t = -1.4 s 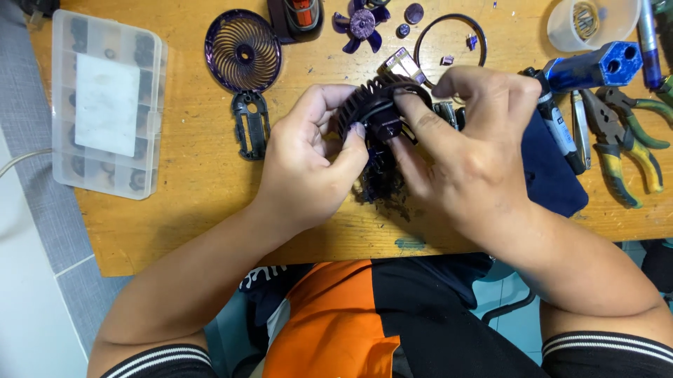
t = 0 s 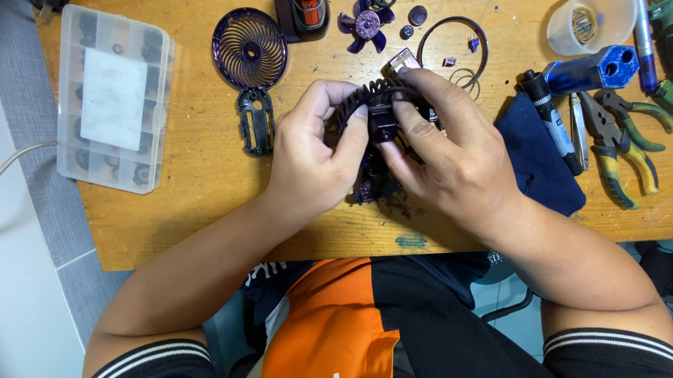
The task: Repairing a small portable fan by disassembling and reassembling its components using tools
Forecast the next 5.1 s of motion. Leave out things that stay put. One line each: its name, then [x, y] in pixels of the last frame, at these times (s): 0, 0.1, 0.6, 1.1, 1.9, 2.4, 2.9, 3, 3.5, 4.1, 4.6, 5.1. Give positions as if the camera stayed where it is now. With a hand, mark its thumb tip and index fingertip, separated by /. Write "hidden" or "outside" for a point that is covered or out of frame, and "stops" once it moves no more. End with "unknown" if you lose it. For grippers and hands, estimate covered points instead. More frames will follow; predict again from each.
left hand: [363, 111]/[363, 104] [361, 110]/[361, 105] [358, 112]/[358, 109] [362, 113]/[361, 111] [381, 150]/[369, 68] [372, 205]/[386, 140] [379, 144]/[387, 139] [377, 144]/[388, 140] [369, 147]/[382, 138] [329, 162]/[335, 152] [317, 174]/[338, 158] [314, 168]/[326, 171]
right hand: [385, 137]/[402, 99] [385, 138]/[400, 99] [382, 131]/[389, 111] [382, 140]/[395, 103] [396, 137]/[404, 91] [415, 145]/[416, 101] [427, 142]/[404, 109] [421, 144]/[404, 112] [407, 152]/[394, 118] [362, 163]/[353, 130] [367, 154]/[365, 136] [364, 151]/[370, 137]

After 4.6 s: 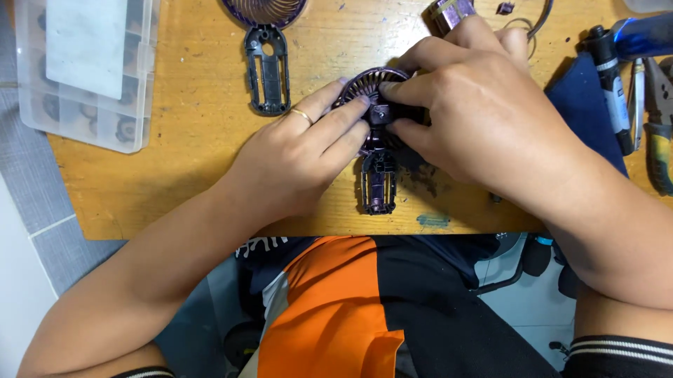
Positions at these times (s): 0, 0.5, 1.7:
left hand: [339, 141]/[361, 123] [336, 133]/[348, 138] [336, 131]/[357, 135]

